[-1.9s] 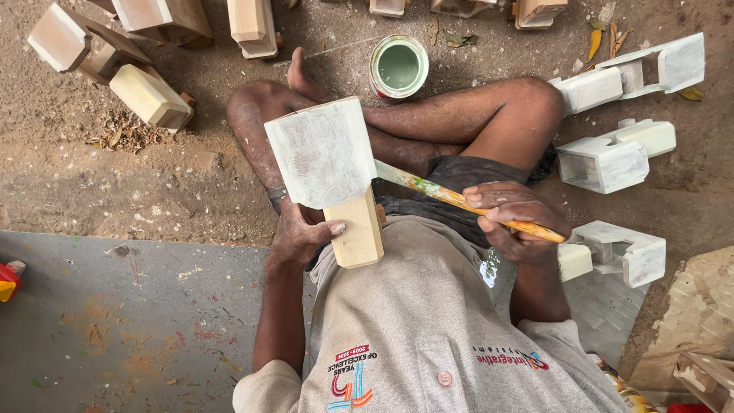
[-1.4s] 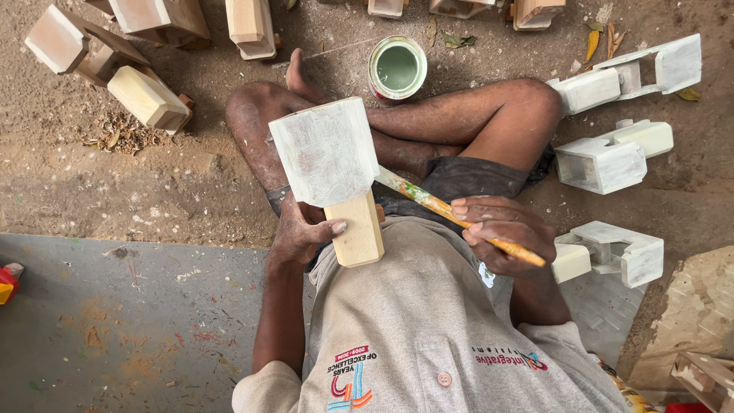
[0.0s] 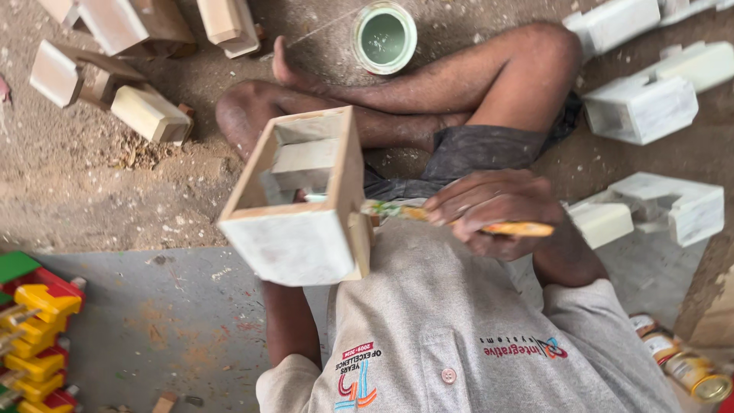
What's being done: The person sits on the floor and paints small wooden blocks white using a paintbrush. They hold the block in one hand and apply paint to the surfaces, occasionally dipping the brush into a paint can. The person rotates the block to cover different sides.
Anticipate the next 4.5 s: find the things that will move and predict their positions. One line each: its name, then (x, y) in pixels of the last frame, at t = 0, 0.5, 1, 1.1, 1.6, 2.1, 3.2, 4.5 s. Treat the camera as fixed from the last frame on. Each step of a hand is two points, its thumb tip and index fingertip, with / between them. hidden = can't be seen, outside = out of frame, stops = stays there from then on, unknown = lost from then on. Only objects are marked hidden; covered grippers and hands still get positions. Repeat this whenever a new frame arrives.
partly white-painted wooden toy truck body: (304, 197) (302, 199) (288, 197) (281, 197) (287, 193) (292, 190) (318, 182) (294, 178)
paintbrush with orange handle: (453, 218) (468, 228) (468, 238) (486, 241) (488, 238) (491, 226) (474, 199) (428, 127)
left hand: (302, 244)/(293, 180) (301, 248)/(292, 183) (282, 241)/(271, 177) (276, 240)/(264, 177) (276, 235)/(264, 171) (280, 229)/(267, 166) (324, 232)/(311, 168) (323, 199)/(300, 182)
right hand: (463, 238)/(466, 223) (478, 249)/(479, 235) (503, 272)/(501, 250) (516, 264)/(518, 248) (523, 265)/(522, 247) (516, 245)/(520, 234) (491, 210)/(507, 200) (496, 141)/(511, 120)

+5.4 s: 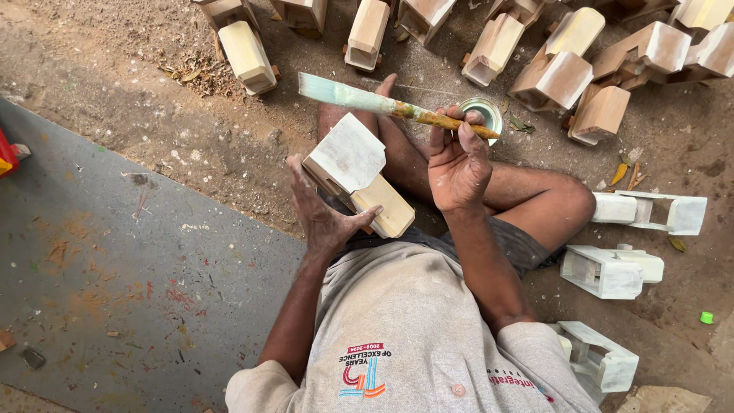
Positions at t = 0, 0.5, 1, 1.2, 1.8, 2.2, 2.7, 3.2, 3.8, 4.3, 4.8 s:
partly white-painted wooden toy truck body: (358, 179) (366, 182) (347, 160) (341, 150) (352, 154) (357, 156) (361, 158) (359, 160) (354, 161) (342, 163) (323, 151)
paintbrush with orange handle: (401, 110) (427, 117) (505, 220) (488, 254) (423, 247) (406, 229) (410, 243) (421, 251) (420, 258) (482, 252) (505, 218)
left hand: (381, 212)/(295, 165) (349, 199)/(315, 166) (304, 177)/(307, 185) (302, 159)/(306, 167) (330, 174)/(331, 178) (337, 177)/(337, 179) (347, 180)/(345, 181) (344, 184)/(341, 182) (336, 184)/(335, 187) (303, 176)/(306, 184) (261, 166)/(271, 171)
right hand: (465, 129)/(471, 119) (488, 137)/(495, 129) (563, 252)/(573, 248) (528, 284)/(542, 281) (430, 271)/(449, 268) (398, 245)/(418, 239) (404, 265)/(423, 258) (423, 278)/(442, 274) (421, 287)/(438, 280) (508, 271)/(519, 266) (569, 228)/(564, 225)

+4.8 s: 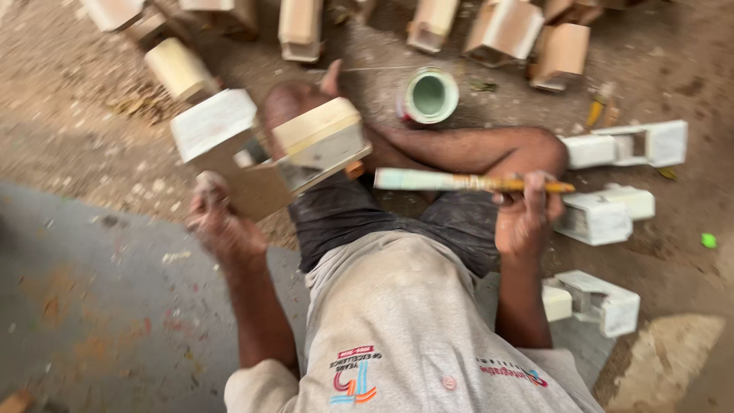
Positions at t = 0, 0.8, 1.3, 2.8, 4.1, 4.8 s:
partly white-painted wooden toy truck body: (270, 155) (253, 146) (259, 139) (260, 153) (260, 142) (257, 170)
paintbrush with orange handle: (474, 182) (448, 93) (472, 93) (497, 146) (453, 175) (472, 192)
left hand: (207, 183)/(220, 186) (219, 186)/(229, 199) (231, 179)/(234, 185) (208, 160)/(215, 150) (207, 107)/(161, 94) (167, 164)/(141, 109)
right hand: (538, 180)/(534, 178) (433, 89)/(445, 82) (478, 81)/(482, 83) (537, 167)/(529, 160) (490, 188)/(486, 181) (513, 203)/(508, 198)

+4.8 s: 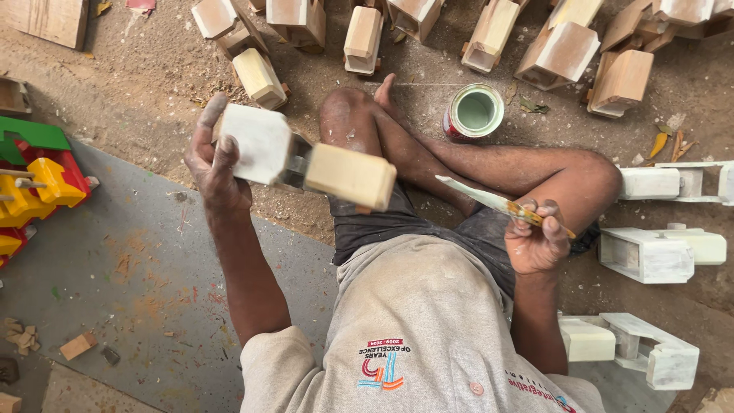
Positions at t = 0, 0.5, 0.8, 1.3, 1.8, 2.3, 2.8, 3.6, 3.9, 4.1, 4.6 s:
partly white-painted wooden toy truck body: (304, 161) (335, 172) (338, 178) (332, 201) (334, 201) (335, 200) (330, 199) (334, 216) (337, 213) (334, 216) (328, 218)
paintbrush with orange handle: (507, 206) (519, 228) (505, 235) (462, 235) (464, 239) (447, 231) (476, 244) (465, 174) stops
left hand: (232, 144)/(219, 100) (289, 135)/(278, 87) (271, 111)/(291, 87) (252, 142)/(279, 107) (250, 140)/(277, 105) (242, 134)/(274, 106) (221, 130)/(256, 111) (211, 136)/(261, 126) (214, 130)/(264, 123) (210, 135)/(257, 123) (206, 136)/(252, 125)
right hand: (549, 222)/(544, 216) (558, 255)/(562, 244) (546, 262)/(551, 251) (489, 253)/(502, 251) (485, 252)/(493, 249) (460, 248)/(472, 244) (497, 264)/(502, 254) (505, 163)/(508, 162) (511, 167)/(512, 168) (505, 160)/(504, 159) (500, 164)/(501, 164)

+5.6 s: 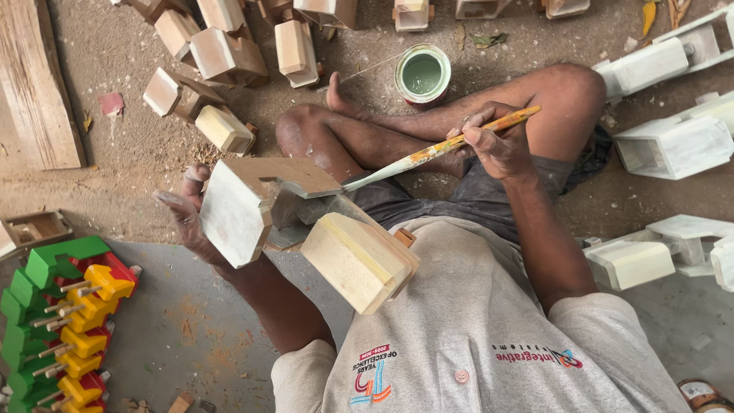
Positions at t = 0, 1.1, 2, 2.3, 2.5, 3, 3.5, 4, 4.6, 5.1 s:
partly white-painted wooden toy truck body: (306, 227) (322, 216) (325, 212) (322, 199) (317, 171) (327, 157) (331, 161) (342, 162) (337, 163) (340, 154)
paintbrush with orange handle: (442, 148) (448, 137) (455, 107) (497, 95) (515, 144) (471, 201) (436, 55) (400, 49) (385, 54) (377, 53)
left hand: (158, 201)/(204, 182) (185, 181)/(225, 166) (198, 177)/(235, 164) (201, 178)/(228, 166) (193, 175)/(223, 160) (240, 190)/(248, 179) (251, 183)/(268, 175) (263, 181)/(281, 164) (252, 181)/(278, 146) (321, 214)/(281, 132)
right hand: (470, 132)/(472, 126) (483, 116)/(484, 116) (477, 77)/(477, 81) (545, 68)/(537, 78) (577, 148)/(583, 136) (525, 209)/(533, 190) (464, 104)/(460, 89) (438, 95)/(432, 87) (429, 94)/(423, 83) (420, 91)/(414, 82)

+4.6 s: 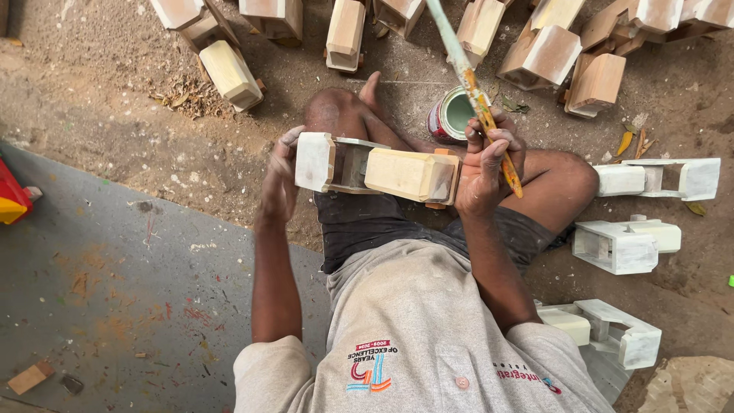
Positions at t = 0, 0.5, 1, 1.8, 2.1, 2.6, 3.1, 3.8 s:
partly white-painted wooden toy truck body: (376, 170) (382, 163) (360, 173) stops
paintbrush with orange handle: (474, 92) (467, 88) (523, 110) (476, 128) (482, 114) (502, 121) (528, 139) (547, 173)
left hand: (279, 154)/(301, 124) (328, 211)/(316, 113) (325, 210)/(304, 137) (327, 212)/(299, 145) (328, 211)/(300, 145) (329, 211)/(300, 146) stops
right hand: (500, 146)/(495, 133) (494, 140)/(488, 129) (532, 134)/(543, 124) (464, 127)/(470, 118) (465, 107)/(470, 103) (497, 114)/(501, 113) (533, 136)/(538, 136) (545, 184)/(555, 173)

